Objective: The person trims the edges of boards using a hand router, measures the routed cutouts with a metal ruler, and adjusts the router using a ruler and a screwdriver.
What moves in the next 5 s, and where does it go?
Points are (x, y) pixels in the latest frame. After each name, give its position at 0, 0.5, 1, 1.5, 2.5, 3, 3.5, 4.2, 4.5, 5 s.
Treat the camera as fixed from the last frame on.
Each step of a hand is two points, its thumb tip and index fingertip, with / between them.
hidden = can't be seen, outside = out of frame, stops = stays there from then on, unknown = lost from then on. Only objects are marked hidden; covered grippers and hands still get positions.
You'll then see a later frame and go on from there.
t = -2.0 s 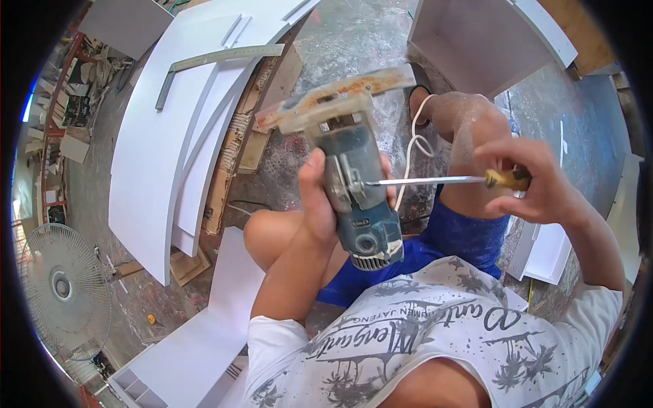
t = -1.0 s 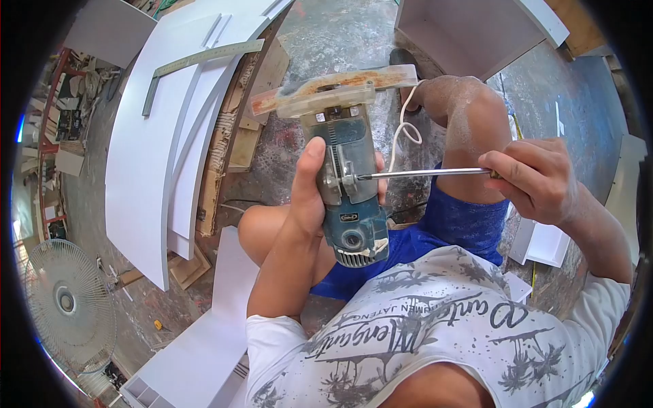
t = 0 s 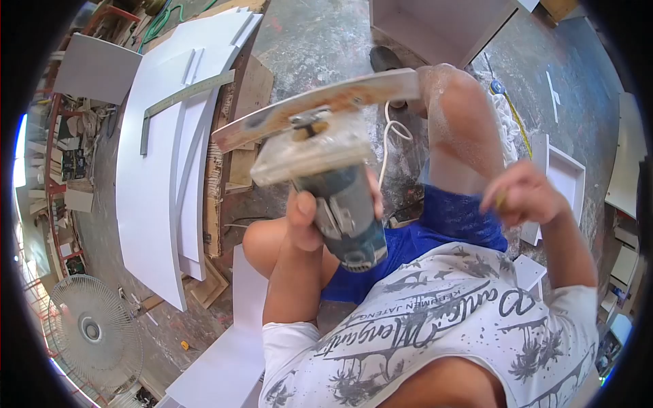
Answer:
teal hand router: (335, 189) (291, 122) (334, 56) (346, 28) outside outside outside outside outside outside
yellow-handled screwdriver: (492, 202) (517, 157) (537, 171) (537, 171) hidden hidden hidden hidden hidden hidden
L-shaped metal square ruler: (179, 97) (179, 97) (179, 97) (179, 97) (179, 97) (179, 97) (179, 97) (141, 115) (211, 185) (304, 257)
left hand: (297, 200)/(358, 147) (217, 114)/(276, 72) (217, 50)/outside (263, 23)/outside (484, 51)/(433, 31) (466, 12)/outside unknown
right hand: (508, 196)/(486, 207) (524, 156)/(525, 153) (460, 121)/(434, 66) (457, 172)/(459, 134) outside outside outside outside outside outside

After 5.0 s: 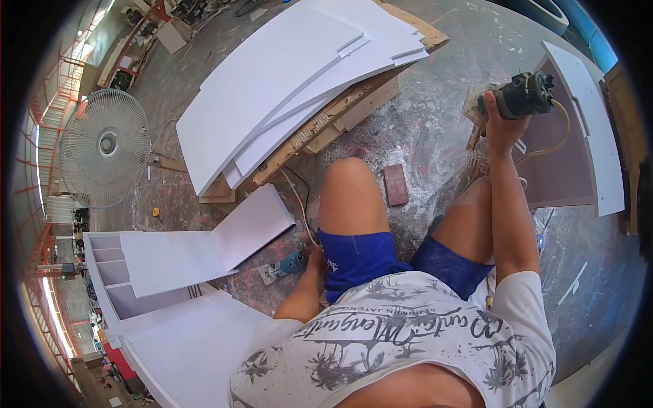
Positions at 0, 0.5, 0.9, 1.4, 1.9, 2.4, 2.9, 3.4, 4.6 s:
teal hand router: (509, 101) (512, 106) (513, 102) (480, 84) (446, 53) (410, 45) (396, 51) (391, 50) (396, 56)
L-shaped metal square ruler: (313, 243) (318, 282) (318, 282) (318, 282) (318, 282) hidden hidden hidden hidden
white board with routed notch: (257, 90) (256, 87) (259, 92) (279, 101) (305, 95) stops
left hand: (329, 252)/(329, 247) (218, 171)/(216, 146) (223, 187)/(223, 159) (227, 211)/(232, 184) (325, 64)/(319, 47) (340, 34)/(337, 18) unknown
right hand: (487, 91)/(517, 90) (492, 96)/(522, 93) (490, 95)/(518, 92) (454, 77)/(487, 72) (413, 54)/(455, 43) (383, 50)/(416, 39) (376, 53)/(406, 43) (374, 51)/(402, 40) (381, 53)/(410, 45)

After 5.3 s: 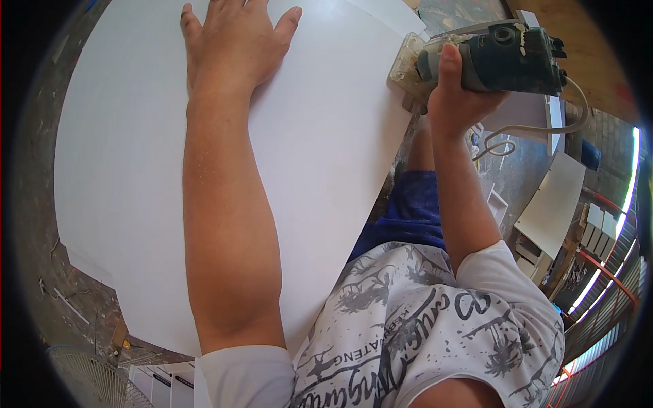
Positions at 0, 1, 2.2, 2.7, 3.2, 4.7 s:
teal hand router: (477, 63) (480, 20) (485, 99) (496, 89) (503, 80) (503, 80)
white board with routed notch: (255, 143) (255, 143) (282, 63) (318, 29) (332, 56) (318, 83)
right hand: (444, 45)/(500, 52) (447, 4)/(494, 15) (495, 75)/(511, 72) (491, 74)/(517, 73) (490, 78)/(517, 72) (488, 80)/(518, 73)

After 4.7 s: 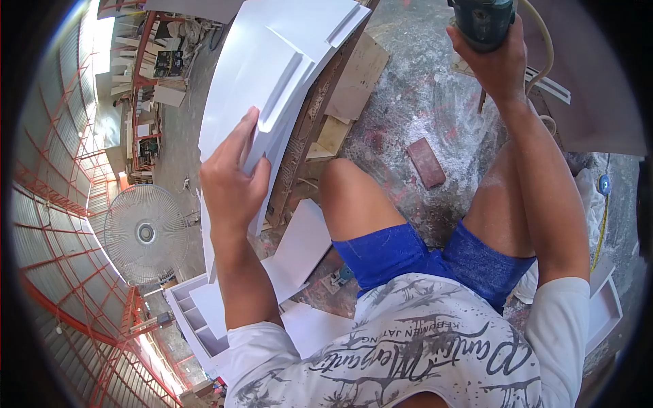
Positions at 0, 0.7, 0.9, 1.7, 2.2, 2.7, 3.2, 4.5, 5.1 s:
teal hand router: (482, 22) (498, 21) (486, 20) (481, 21) (473, 25) (476, 23) (479, 13) (484, 18) (478, 12)
white board with routed notch: (245, 97) (255, 144) (257, 145) (272, 146) (248, 152) (232, 156) (260, 126) (251, 128) (229, 115)
left hand: (254, 157)/(256, 108) (259, 215)/(255, 182) (259, 216)/(257, 183) (282, 210)/(287, 200) (235, 224)/(214, 220) (233, 229)/(208, 229) (295, 169)/(289, 153) (296, 136)/(291, 109) (227, 156)/(226, 123)
right hand: (456, 33)/outside (488, 16)/(511, 10) (459, 17)/outside (456, 24)/outside (450, 29)/outside (442, 26)/(475, 9) (443, 27)/(480, 2) stops

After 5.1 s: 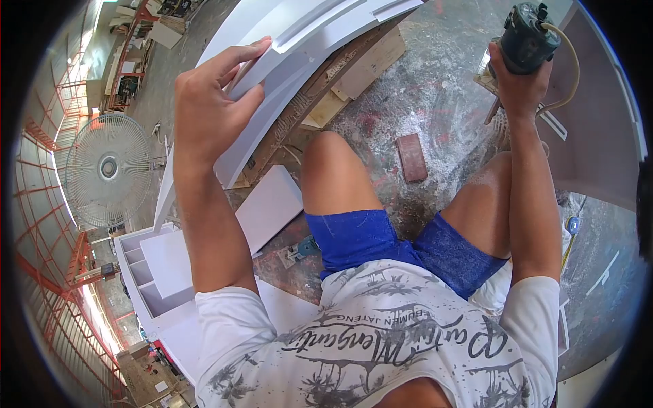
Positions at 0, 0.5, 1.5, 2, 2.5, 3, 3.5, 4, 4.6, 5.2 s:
teal hand router: (522, 46) (522, 45) (476, 16) outside outside outside outside outside outside outside
white board with routed notch: (245, 51) (242, 49) (289, 65) stops
left hand: (251, 78)/(266, 42) (242, 72)/(258, 37) outside outside stops
right hand: (489, 45)/(528, 43) (485, 45)/(527, 44) (443, 18)/(475, 4) outside outside outside outside outside outside outside

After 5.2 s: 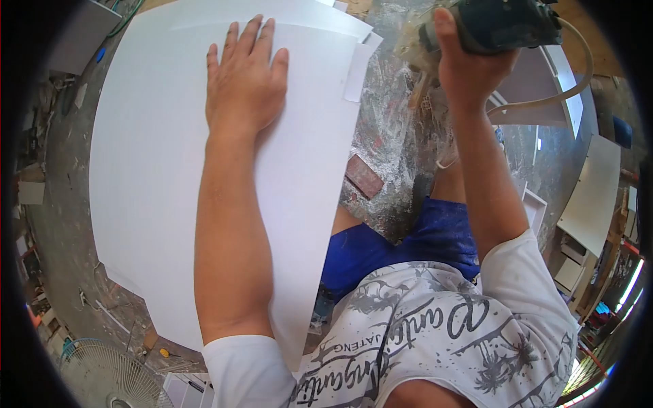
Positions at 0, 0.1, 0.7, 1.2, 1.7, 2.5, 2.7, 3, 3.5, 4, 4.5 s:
teal hand router: (477, 29) (499, 40) (495, 77) (504, 75) (506, 73) (499, 70) (498, 71) (492, 68) (490, 65) (499, 74) (497, 83)
white board with routed notch: (230, 163) (230, 163) (205, 174) (207, 195) (232, 247) (244, 251) (234, 260) (222, 294) (227, 300) (239, 238) (241, 214)
left hand: (278, 51)/(266, 20) (279, 53)/(267, 22) (353, 114)/(333, 75) (407, 259)/(429, 181) (413, 354)/(456, 291) (407, 388)/(438, 332) (402, 401)/(432, 353) outside/(427, 390) outside/(427, 394) (385, 254)/(412, 200) (410, 155)/(418, 103)
right hand: (439, 14)/(484, 10) (474, 23)/(506, 24) (478, 74)/(502, 63) (485, 82)/(504, 67) (491, 74)/(506, 59) (482, 72)/(500, 56) (480, 72)/(499, 56) (475, 68)/(493, 53) (469, 67)/(489, 52) (481, 77)/(502, 61) (474, 98)/(501, 72)

